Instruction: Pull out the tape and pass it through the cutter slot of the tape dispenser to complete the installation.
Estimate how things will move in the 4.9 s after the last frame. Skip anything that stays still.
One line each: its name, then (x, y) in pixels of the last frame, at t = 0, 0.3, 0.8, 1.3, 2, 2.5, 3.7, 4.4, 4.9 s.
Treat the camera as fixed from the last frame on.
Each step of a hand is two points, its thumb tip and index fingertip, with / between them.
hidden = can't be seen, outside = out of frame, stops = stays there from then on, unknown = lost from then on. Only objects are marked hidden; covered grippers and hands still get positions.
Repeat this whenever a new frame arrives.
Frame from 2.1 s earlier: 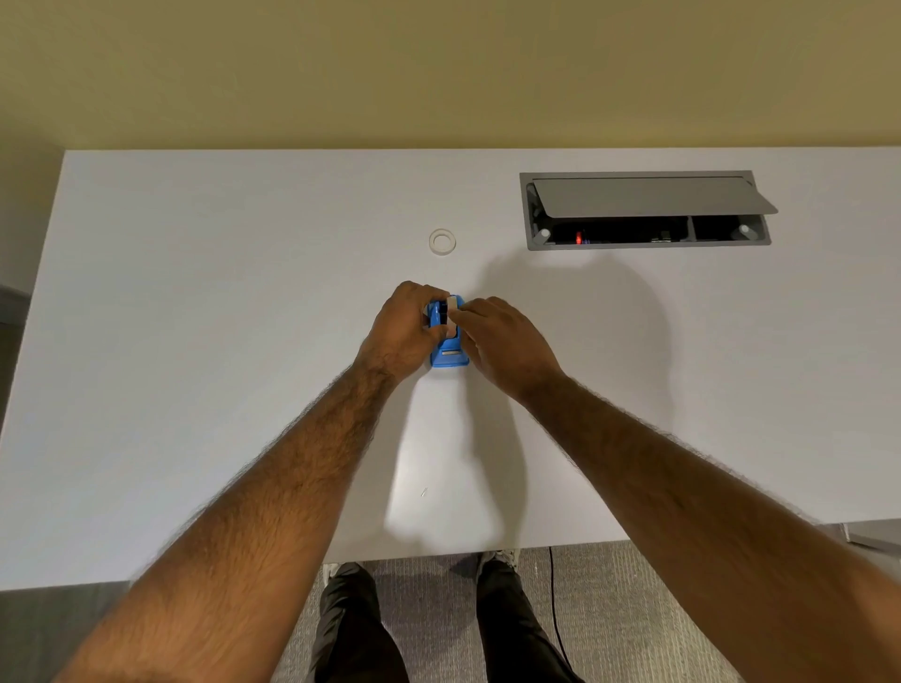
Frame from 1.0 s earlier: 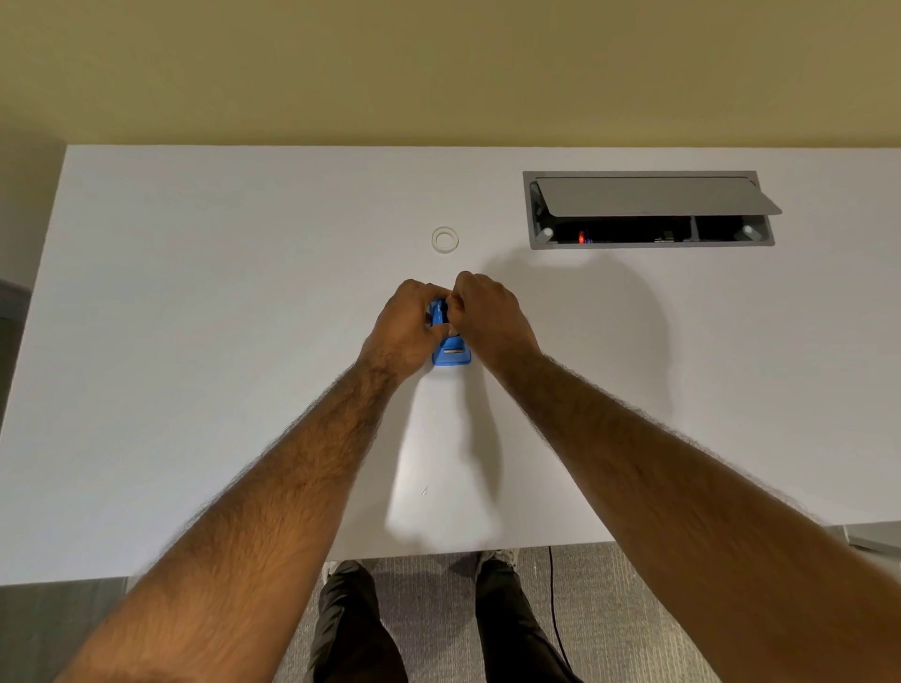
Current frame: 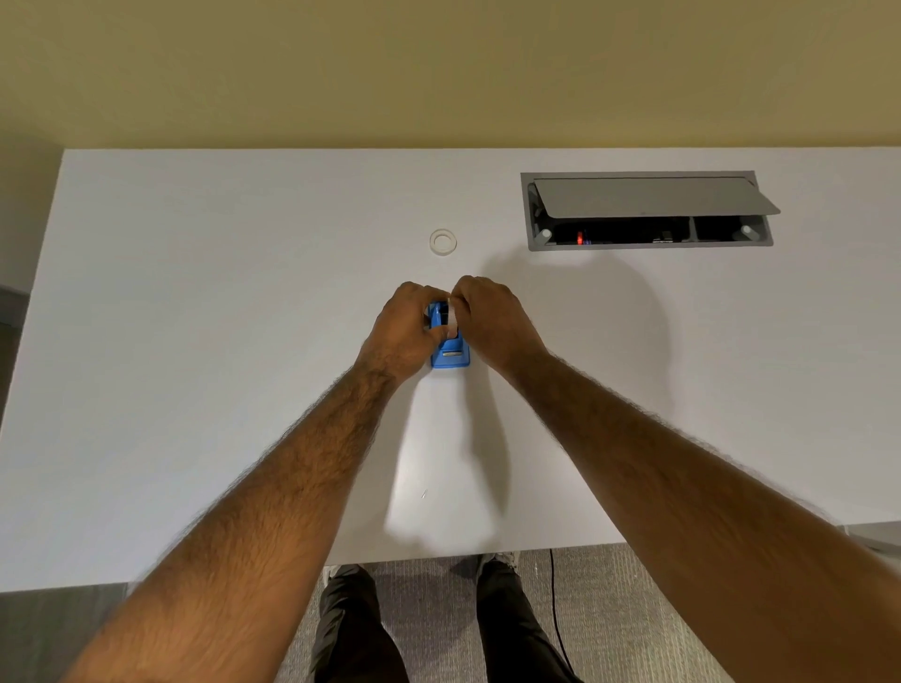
right hand: (459, 298)/(464, 308) (462, 318)/(464, 316) (455, 305)/(461, 308) (455, 309)/(459, 311) (457, 309)/(463, 315) (454, 316)/(461, 315) stops

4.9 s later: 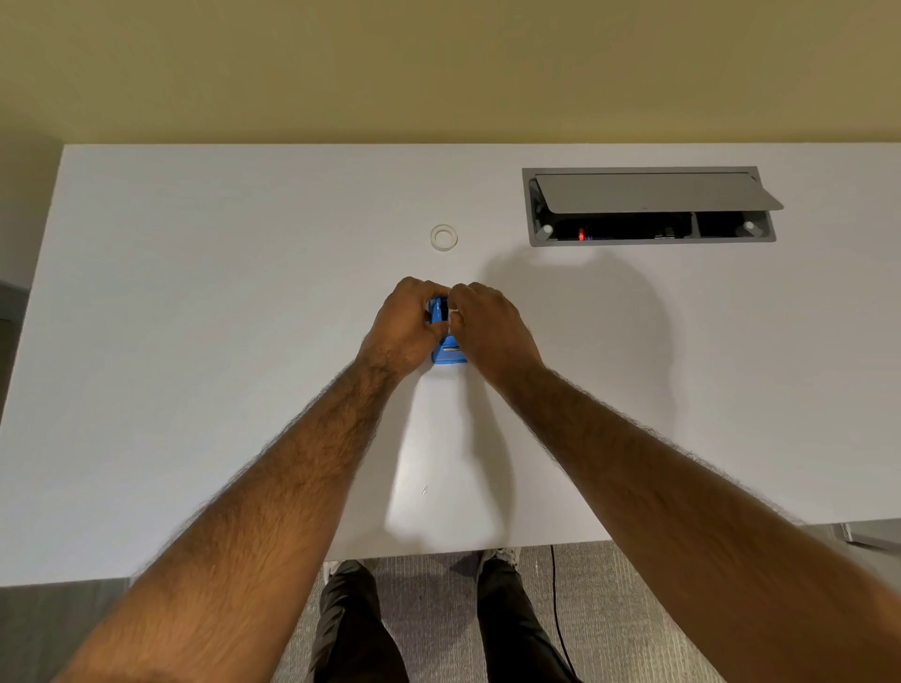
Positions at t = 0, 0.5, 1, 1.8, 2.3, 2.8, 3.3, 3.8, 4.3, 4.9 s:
left hand: (454, 323)/(450, 300) (451, 324)/(450, 301) (451, 324)/(450, 300) (454, 324)/(451, 298) (455, 323)/(450, 297) (453, 326)/(450, 305) (455, 322)/(447, 304) (458, 327)/(449, 296) (454, 306)/(447, 292) (447, 297)/(437, 305)
right hand: (450, 312)/(458, 311) (451, 311)/(453, 307) (450, 310)/(456, 315) (463, 302)/(468, 314) (458, 293)/(467, 308) (457, 308)/(459, 303) (446, 310)/(454, 299) (455, 312)/(459, 298) (451, 315)/(452, 298) (446, 314)/(451, 307)

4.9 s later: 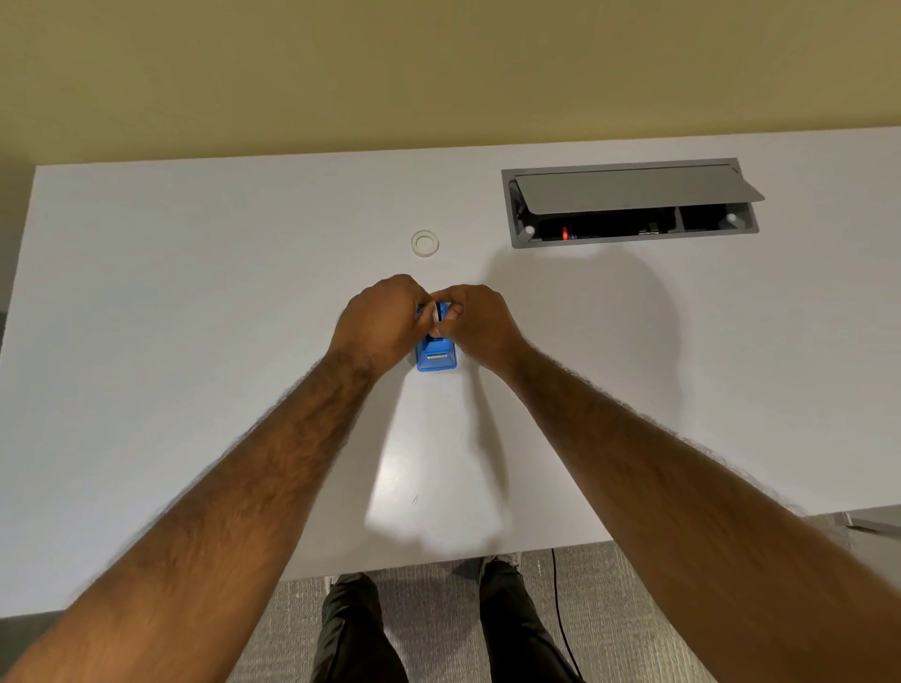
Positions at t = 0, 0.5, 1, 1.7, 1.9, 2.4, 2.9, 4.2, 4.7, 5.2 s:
left hand: (429, 304)/(419, 313) (425, 298)/(412, 309) (421, 300)/(413, 311) (414, 321)/(424, 308) (413, 330)/(425, 309) (416, 314)/(423, 310) (413, 312)/(426, 319) (412, 310)/(427, 320) (419, 313)/(431, 308) (430, 306)/(422, 300)

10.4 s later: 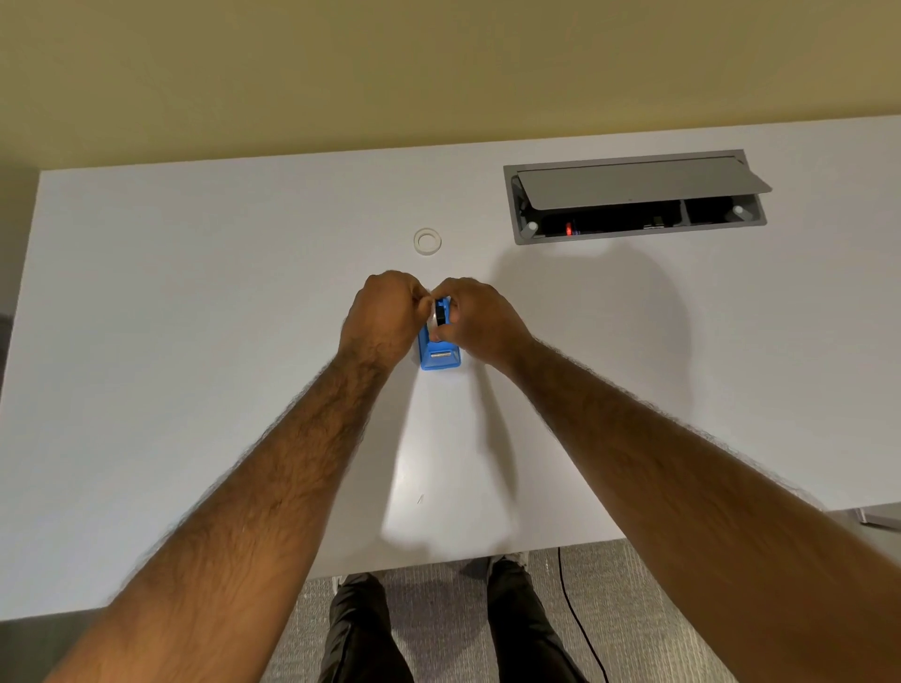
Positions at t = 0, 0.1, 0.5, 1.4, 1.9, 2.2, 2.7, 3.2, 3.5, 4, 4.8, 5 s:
right hand: (431, 333)/(438, 306) (429, 333)/(435, 307) (427, 328)/(434, 312) (429, 340)/(436, 312) (428, 329)/(434, 321) (429, 333)/(435, 311) (428, 324)/(435, 309) (428, 334)/(437, 307) (427, 338)/(436, 310) (428, 341)/(440, 310) (435, 332)/(442, 285) (434, 327)/(437, 291)

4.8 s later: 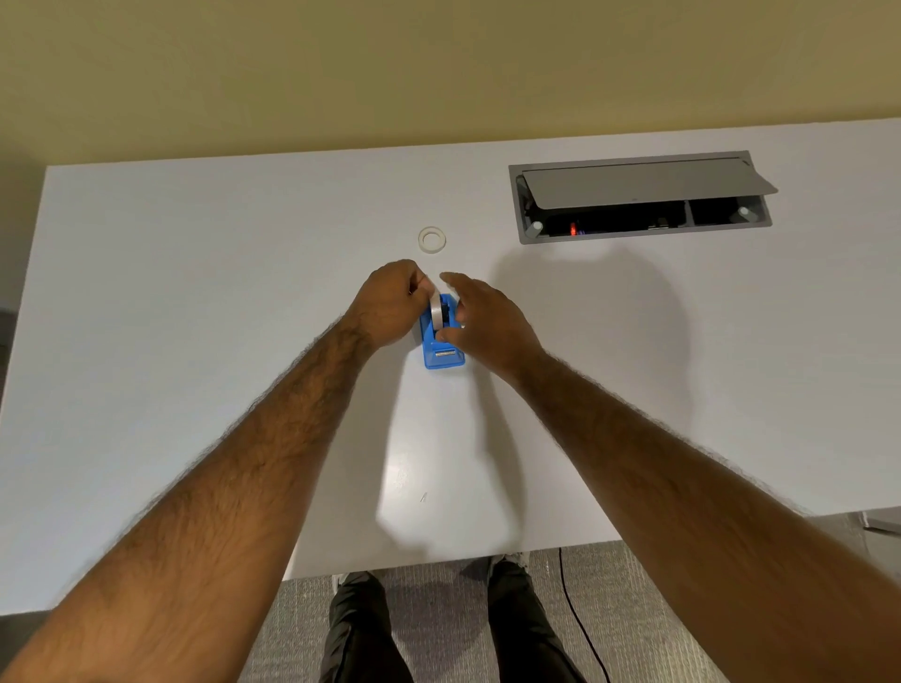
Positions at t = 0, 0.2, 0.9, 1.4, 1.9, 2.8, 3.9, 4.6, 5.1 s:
left hand: (423, 285)/(418, 296) (428, 294)/(426, 304) (417, 317)/(433, 316) (412, 316)/(440, 303) (415, 310)/(434, 309) (430, 312)/(439, 304) (423, 322)/(435, 304) stops
right hand: (440, 331)/(446, 284) (439, 325)/(442, 290) (445, 339)/(436, 336) (447, 316)/(429, 332) (430, 327)/(426, 335) (436, 347)/(432, 348) (448, 353)/(445, 355) (453, 366)/(448, 370) (458, 364)/(453, 381)

